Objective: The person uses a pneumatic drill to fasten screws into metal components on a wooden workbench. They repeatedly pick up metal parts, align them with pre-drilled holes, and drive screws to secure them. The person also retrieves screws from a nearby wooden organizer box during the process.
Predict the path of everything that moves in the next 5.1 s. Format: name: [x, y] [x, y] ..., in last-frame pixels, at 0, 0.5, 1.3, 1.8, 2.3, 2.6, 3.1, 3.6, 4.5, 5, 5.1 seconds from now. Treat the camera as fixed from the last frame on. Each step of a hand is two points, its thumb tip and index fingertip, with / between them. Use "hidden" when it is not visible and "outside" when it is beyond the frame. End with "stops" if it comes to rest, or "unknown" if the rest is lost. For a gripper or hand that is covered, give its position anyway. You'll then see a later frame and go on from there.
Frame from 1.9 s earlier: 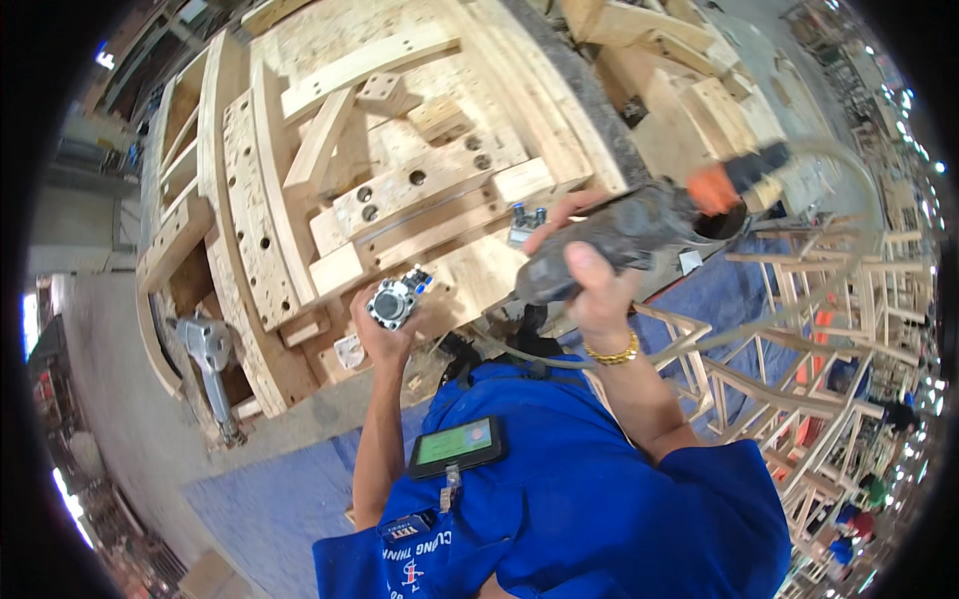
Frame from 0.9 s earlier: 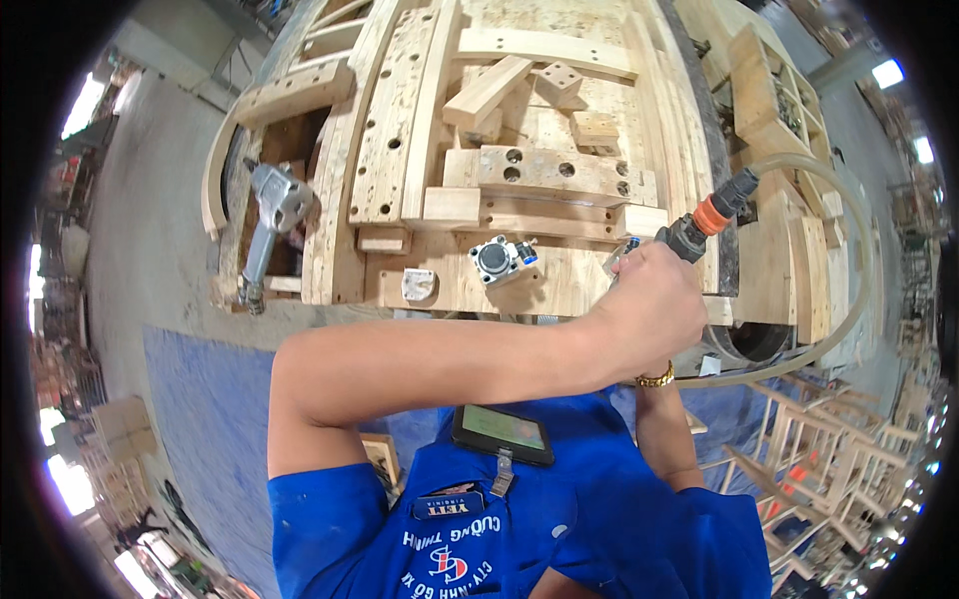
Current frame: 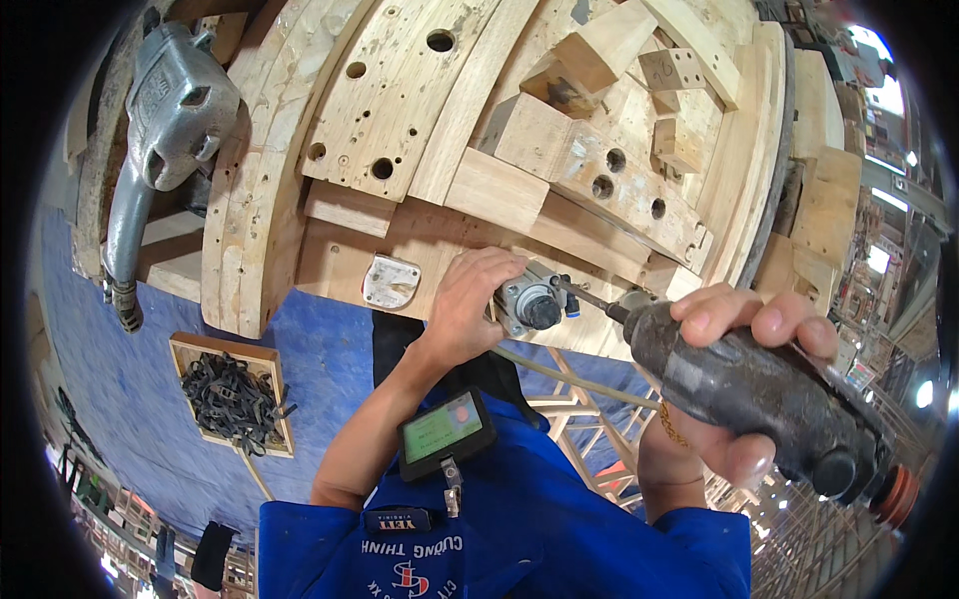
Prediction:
dark pneumatic screwdriver with orange collar: [749, 389] [729, 377] [779, 437] [808, 498] [775, 494] [785, 494] [817, 466] [811, 437] [763, 511] [702, 569] [694, 576]
metal air cylinder with blue fittings: [532, 301] [535, 302] [533, 306] [540, 289] [546, 274] [555, 280] [541, 318] stops
long metal screw: hidden hidden hidden hidden hidden hidden hidden [779, 192] [596, 434] [539, 432] [535, 431]
left hand: [510, 308]/[521, 269] [514, 306]/[523, 263] [515, 317]/[531, 275] [542, 330]/[556, 274] [569, 330]/[577, 269] [586, 336]/[602, 279] [798, 237]/[803, 237] [768, 202]/[764, 200] [599, 441]/[609, 426] [537, 437]/[556, 426] [531, 435]/[556, 425]
right hand: [743, 501]/[828, 318] [696, 494]/[793, 321] [732, 508]/[812, 342] [807, 520]/[839, 453] [776, 501]/[797, 448] [783, 502]/[798, 450] [814, 478]/[825, 442] [809, 451]/[814, 417] [779, 554]/[815, 498] outside/[763, 571] outside/[758, 580]

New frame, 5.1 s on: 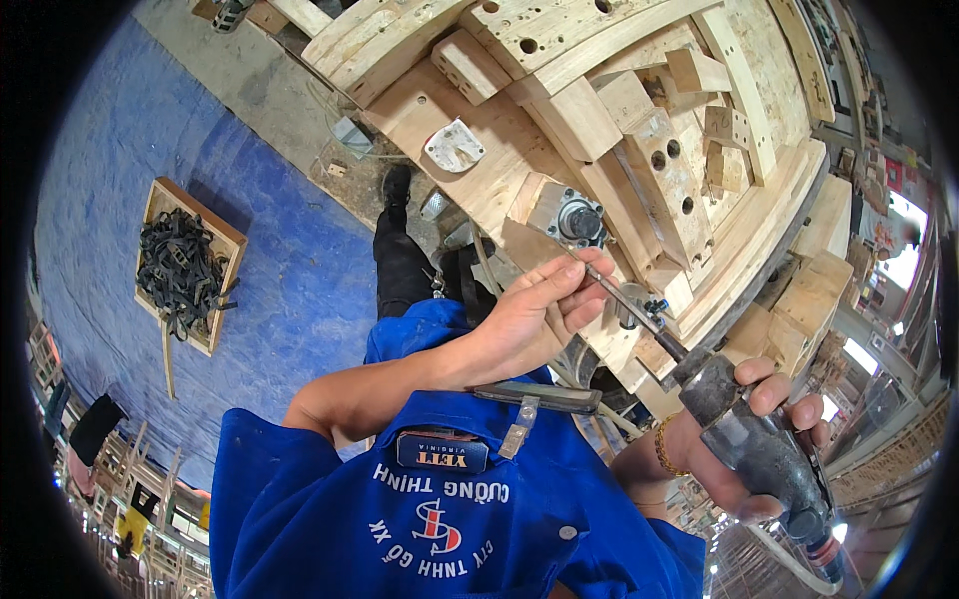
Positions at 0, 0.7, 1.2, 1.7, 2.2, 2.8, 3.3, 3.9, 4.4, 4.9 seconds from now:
dark pneumatic screwdriver with orange collar: [752, 442] [764, 223] [780, 150] [776, 152] [760, 161] [766, 161] [763, 167] [758, 150] [751, 156] [812, 238]
metal air cylinder with blue fittings: [575, 220] [572, 203] stops
small square wooden block: [533, 208] [536, 188] [533, 184] [533, 185] [531, 187] [533, 181] [531, 185] [530, 189] [528, 192] [535, 187]
long metal screw: [575, 261] [577, 114] [614, 75] [611, 80] [600, 92] [614, 93] [608, 96] [600, 88] [594, 91] hidden
left hand: [571, 261]/[598, 260] [527, 192]/[554, 128] [538, 187]/[568, 134] [538, 183]/[573, 136] [533, 182]/[570, 137] [539, 189]/[566, 129] [534, 182]/[570, 138] [530, 186]/[566, 139] stops
right hand: [758, 532]/[831, 421] [747, 406]/[825, 207] [769, 311]/[817, 165] [767, 318]/[816, 163] [710, 295]/[790, 185] [722, 289]/[790, 177] [716, 286]/[784, 182] [743, 282]/[776, 158] [737, 297]/[778, 163] [764, 309]/[808, 178]

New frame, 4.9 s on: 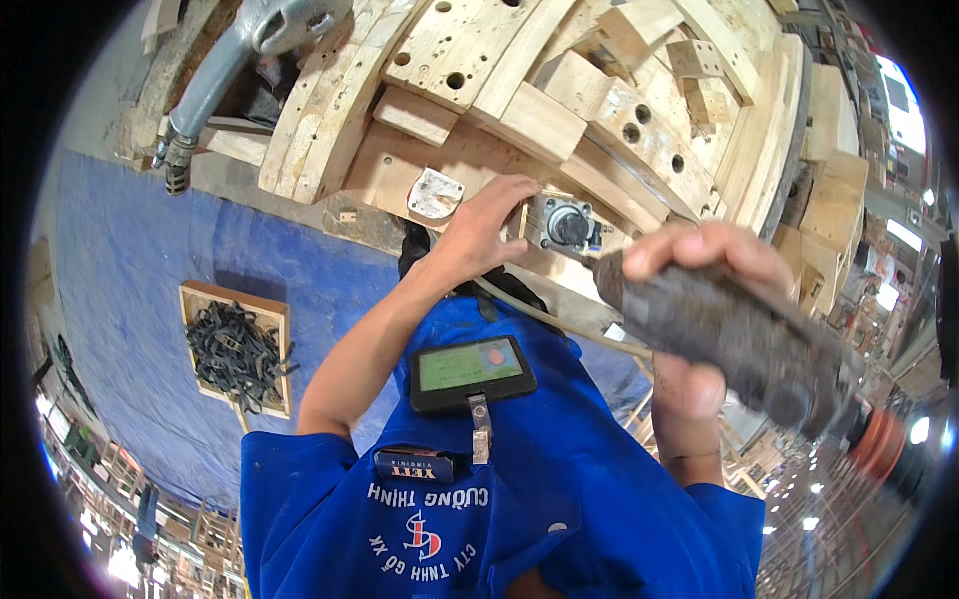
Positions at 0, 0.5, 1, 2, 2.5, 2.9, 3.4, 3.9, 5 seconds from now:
dark pneumatic screwdriver with orange collar: [734, 341] [780, 415] [759, 402] [755, 399] [728, 376] [735, 354] [756, 278] [738, 272] [738, 272]
metal air cylinder with blue fittings: [563, 223] [598, 217] [648, 212] [662, 241] [662, 245] [693, 249] [647, 234] [645, 215] [659, 202]
small square wooden block: [524, 222] [595, 229] [675, 242] [675, 248] [680, 247] [704, 259] [670, 251] [666, 230] [678, 217]
left hand: [522, 239]/[536, 185] [572, 241]/[596, 180] [662, 253]/[650, 199] [649, 271]/[695, 209] [651, 261]/[689, 216] [676, 274]/[712, 226] [624, 267]/[657, 204] [631, 239]/[662, 195] [726, 84]/[722, 81]
right hand: [681, 412]/[750, 242] [806, 504]/[862, 416] [813, 452]/[835, 396] [807, 445]/[826, 394] [788, 410]/[790, 380] [788, 392]/[787, 370] [796, 321]/[786, 311] [774, 306]/[760, 306] [704, 270]/[725, 238]

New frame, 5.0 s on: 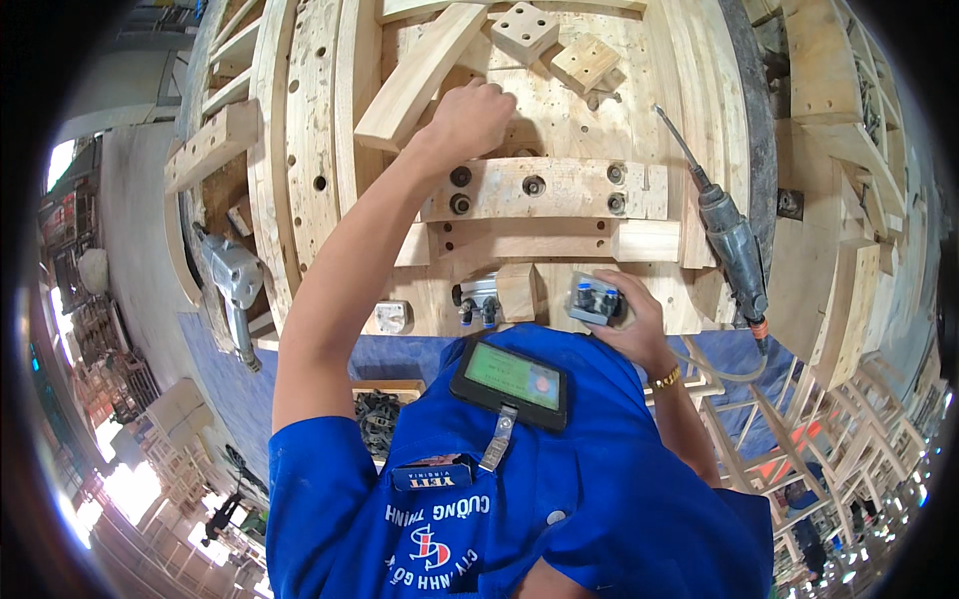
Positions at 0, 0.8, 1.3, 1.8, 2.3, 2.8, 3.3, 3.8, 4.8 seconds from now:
metal air cylinder with blue fittings: [478, 298] [482, 338] [530, 339] [531, 320] [532, 303] [546, 311] stops
metal air cylinder with blue fittings: [595, 301] [554, 320] [579, 354] [547, 350] [555, 352] [542, 337] [549, 316] [546, 320] [555, 352]
small square wooden block: [517, 292] [504, 336] [547, 346] [512, 326] [534, 309] [537, 293] [591, 284] [578, 289] [553, 322]
left hand: [497, 114]/[500, 110] [481, 370]/[475, 340] [508, 374]/[499, 336] [487, 383]/[465, 332] [504, 353]/[491, 310] [524, 339]/[502, 288] [577, 329]/[544, 275] [572, 335]/[545, 285] [508, 376]/[490, 365]
right hand: [592, 319]/[603, 273] [543, 384]/[537, 346] [522, 417]/[521, 354] [495, 404]/[493, 339] [525, 360]/[513, 322] [549, 332]/[551, 280] [609, 316]/[627, 260] [610, 311]/[623, 255] [523, 378]/[521, 331]

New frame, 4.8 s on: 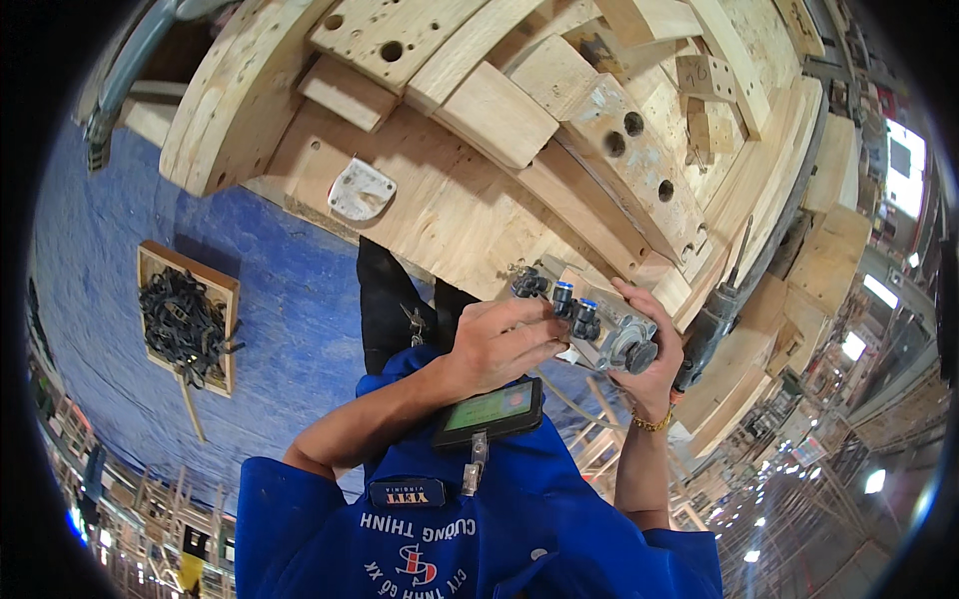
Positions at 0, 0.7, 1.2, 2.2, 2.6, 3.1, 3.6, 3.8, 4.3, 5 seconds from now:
dark pneumatic screwdriver with orange collar: [712, 326] [712, 326] [712, 326] [712, 326] [712, 326] [712, 326] [732, 306] [740, 354] [771, 486] [793, 490]
metal air cylinder with blue fittings: [617, 337] [595, 321] [615, 315] [648, 324] [662, 315] stops
left hand: [555, 345]/[559, 324] [528, 327]/[543, 311] [551, 315]/[572, 301] [605, 348]/[623, 327] [612, 343]/[618, 329] [836, 369]/[836, 339] [780, 370]/[797, 357] [785, 429]/[803, 414] [910, 390]/[892, 310] [648, 513]/[670, 498]
right hand: [593, 358]/[630, 298] [605, 343]/[613, 298] [605, 326]/[628, 270] [658, 372]/[715, 308] [666, 385]/[729, 316] [725, 389]/[752, 350] [738, 405]/[740, 383] [765, 428]/[769, 403] [793, 570]/[839, 526] outside/[877, 538]

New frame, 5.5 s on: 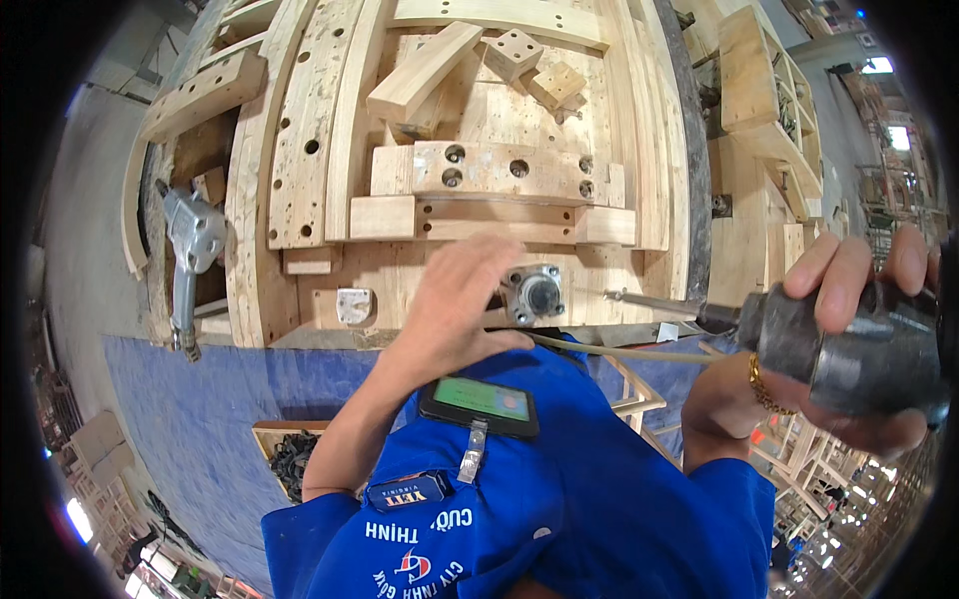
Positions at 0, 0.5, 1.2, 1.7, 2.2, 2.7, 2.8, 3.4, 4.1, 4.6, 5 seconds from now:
dark pneumatic screwdriver with orange collar: [847, 347] [800, 312] [753, 341] [720, 340] [665, 274] [662, 300] [663, 308] [669, 315] [682, 323] [733, 394] [750, 344]
metal air cylinder with blue fittings: [533, 294] [530, 282] [530, 290] [535, 292] [537, 281] [537, 275] [536, 273] [538, 270] [540, 265] [540, 293] [558, 298]
long metal screw: [611, 295] [524, 184] [496, 185] [492, 173] [525, 177] [534, 178] [535, 178] [544, 170] [551, 153] hidden hidden
left hand: [525, 343]/[528, 256] [505, 298]/[509, 247] [500, 294]/[499, 266] [500, 285]/[507, 262] [505, 273]/[512, 249] [511, 265]/[515, 241] [509, 262]/[514, 238] [514, 259]/[517, 236] [515, 257]/[522, 232] [520, 310]/[518, 248] [535, 319]/[533, 257]
right hand: [932, 404]/[914, 210] [733, 297]/[755, 67] [632, 260]/[671, 125] [590, 239]/[629, 125] [612, 212]/[626, 98] [605, 234]/[642, 122] [602, 240]/[646, 138] [609, 235]/[646, 145] [625, 239]/[657, 129] [653, 359]/[718, 188] [681, 410]/[738, 280]

